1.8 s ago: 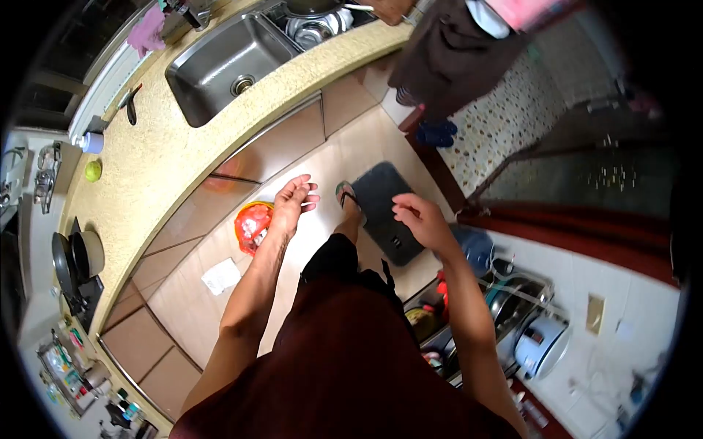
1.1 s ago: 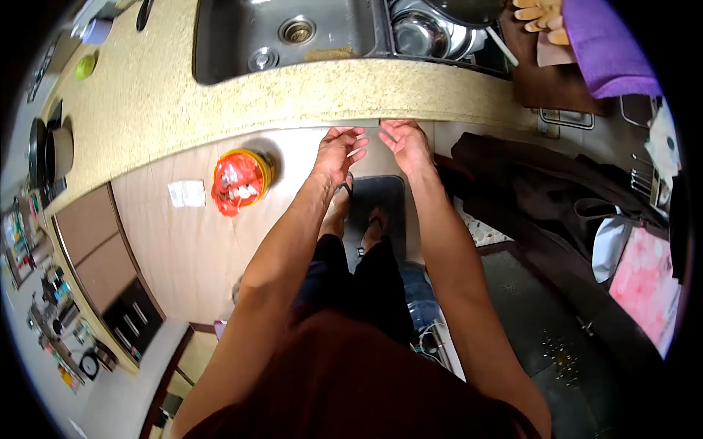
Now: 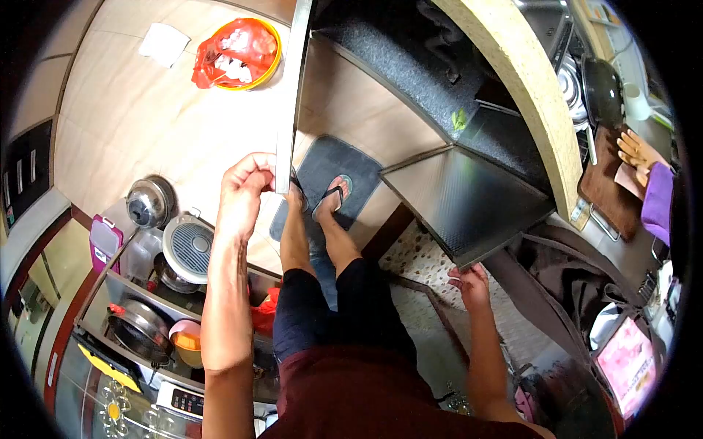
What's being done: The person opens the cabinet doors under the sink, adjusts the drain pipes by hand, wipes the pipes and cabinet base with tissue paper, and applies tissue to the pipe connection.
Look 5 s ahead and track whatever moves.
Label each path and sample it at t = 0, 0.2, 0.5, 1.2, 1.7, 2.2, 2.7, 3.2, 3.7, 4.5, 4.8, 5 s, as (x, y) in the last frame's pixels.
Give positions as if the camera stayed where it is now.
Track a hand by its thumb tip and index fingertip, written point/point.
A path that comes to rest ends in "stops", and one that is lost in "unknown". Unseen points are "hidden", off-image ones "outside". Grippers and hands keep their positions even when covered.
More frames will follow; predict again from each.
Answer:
cabinet door with textured metal lining: (297, 88) (290, 92) (278, 90) (254, 78) (238, 71) (273, 39) stops
cabinet door with textured metal lining: (464, 203) (459, 200) (461, 199) (465, 206) (465, 209) (479, 197) stops
left hand: (268, 175)/(283, 164) (254, 178)/(270, 166) (228, 168)/(247, 162) (165, 151)/(184, 146) (131, 131)/(153, 130) (211, 133)/(202, 124) (309, 55)/(309, 49) (370, 78)/(368, 73) (381, 67)/(380, 60) (356, 72)/(355, 67) (352, 76)/(351, 71) (351, 78)/(350, 73)
right hand: (463, 272)/(462, 261) (468, 265)/(462, 262) (470, 262)/(462, 263) (467, 274)/(462, 275) (467, 282)/(464, 296) (439, 227)/(438, 234) (411, 129)/(407, 133) (434, 43)/(430, 39) (429, 19)/(432, 12) (395, 38)/(390, 20) (372, 44)/(359, 26) (374, 40)/(363, 24)

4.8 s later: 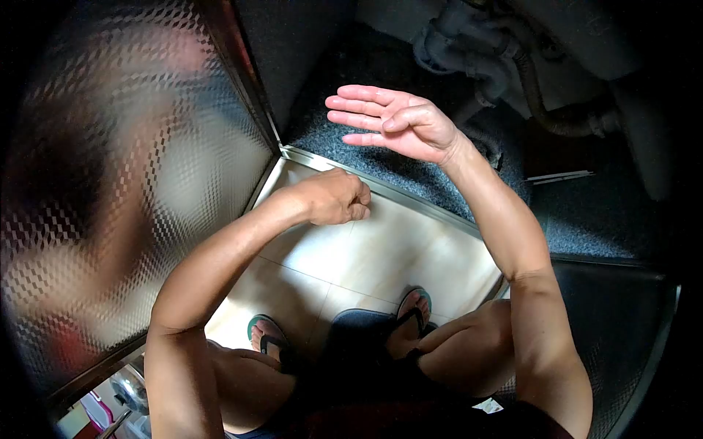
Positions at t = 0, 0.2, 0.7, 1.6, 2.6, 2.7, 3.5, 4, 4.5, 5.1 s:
left hand: (364, 216)/(359, 204) (363, 220)/(358, 207) (357, 236)/(352, 228) (348, 245)/(344, 238) (343, 246)/(340, 238) stops
right hand: (390, 123)/(345, 91) (391, 114)/(354, 87) (456, 79)/(456, 70) (456, 91)/(467, 65) (454, 80)/(466, 61) (449, 83)/(458, 56) (458, 73)/(467, 63) (473, 91)/(470, 77) (450, 90)/(414, 78) (425, 59)/(386, 73)

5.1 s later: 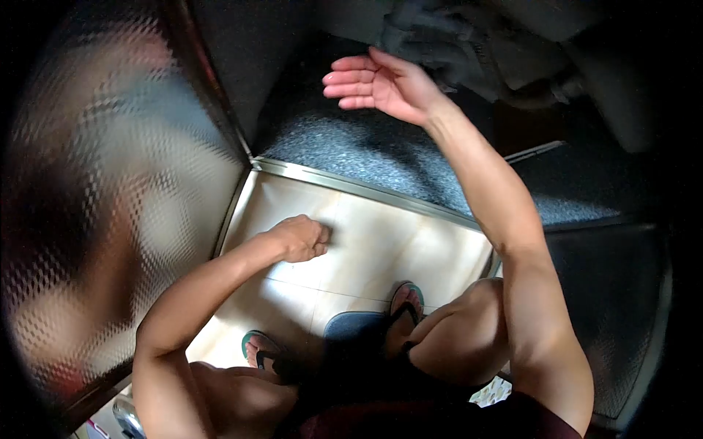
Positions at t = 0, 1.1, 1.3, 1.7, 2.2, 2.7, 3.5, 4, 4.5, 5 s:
right hand: (379, 49)/(342, 69) (423, 56)/(424, 49) (416, 63)/(421, 50) (420, 61)/(430, 56) (458, 61)/(447, 60) (468, 54)/(448, 55) (471, 66)/(458, 68) (464, 52)/(456, 45) (459, 52)/(461, 52) (461, 50)/(467, 51)

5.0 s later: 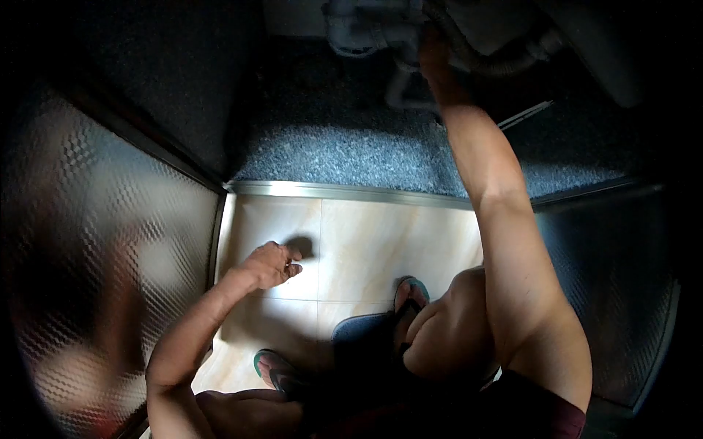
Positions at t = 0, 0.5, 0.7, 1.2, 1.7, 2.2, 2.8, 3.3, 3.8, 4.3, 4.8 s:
right hand: (417, 22)/(425, 21) (396, 31)/(419, 16) (395, 30)/(418, 20) (405, 43)/(407, 24) (408, 37)/(409, 28) (351, 58)/(351, 57) (323, 40)/(324, 30) outside (337, 23)/(331, 13) (322, 70)/(327, 40) (369, 7)/(363, 3)

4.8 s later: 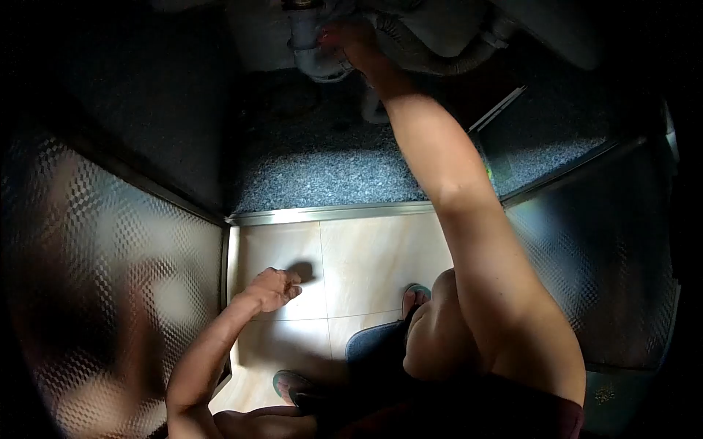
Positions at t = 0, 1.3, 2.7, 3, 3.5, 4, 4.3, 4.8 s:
right hand: (329, 34)/(323, 32) (398, 64)/(394, 50) (405, 65)/(406, 58) (405, 73)/(406, 58) (375, 68)/(379, 46) (364, 59)/(376, 43) (368, 64)/(375, 44) (369, 65)/(372, 47)

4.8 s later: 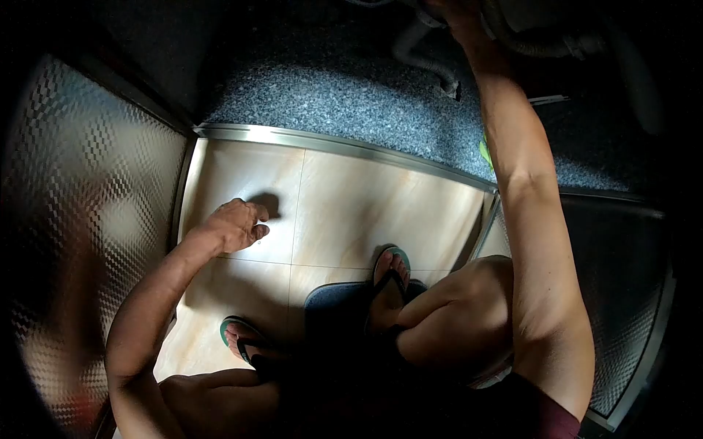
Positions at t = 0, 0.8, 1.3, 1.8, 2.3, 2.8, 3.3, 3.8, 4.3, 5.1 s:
left hand: (264, 229)/(262, 219) (267, 230)/(263, 219) (266, 228)/(263, 218) (266, 228)/(263, 216) (263, 229)/(260, 220) (259, 227)/(254, 224) (260, 224)/(257, 218) (257, 222)/(253, 217) (259, 223)/(257, 213) (390, 27)/outside
right hand: (428, 0)/outside outside outside outside outside outside outside outside outside (428, 1)/outside

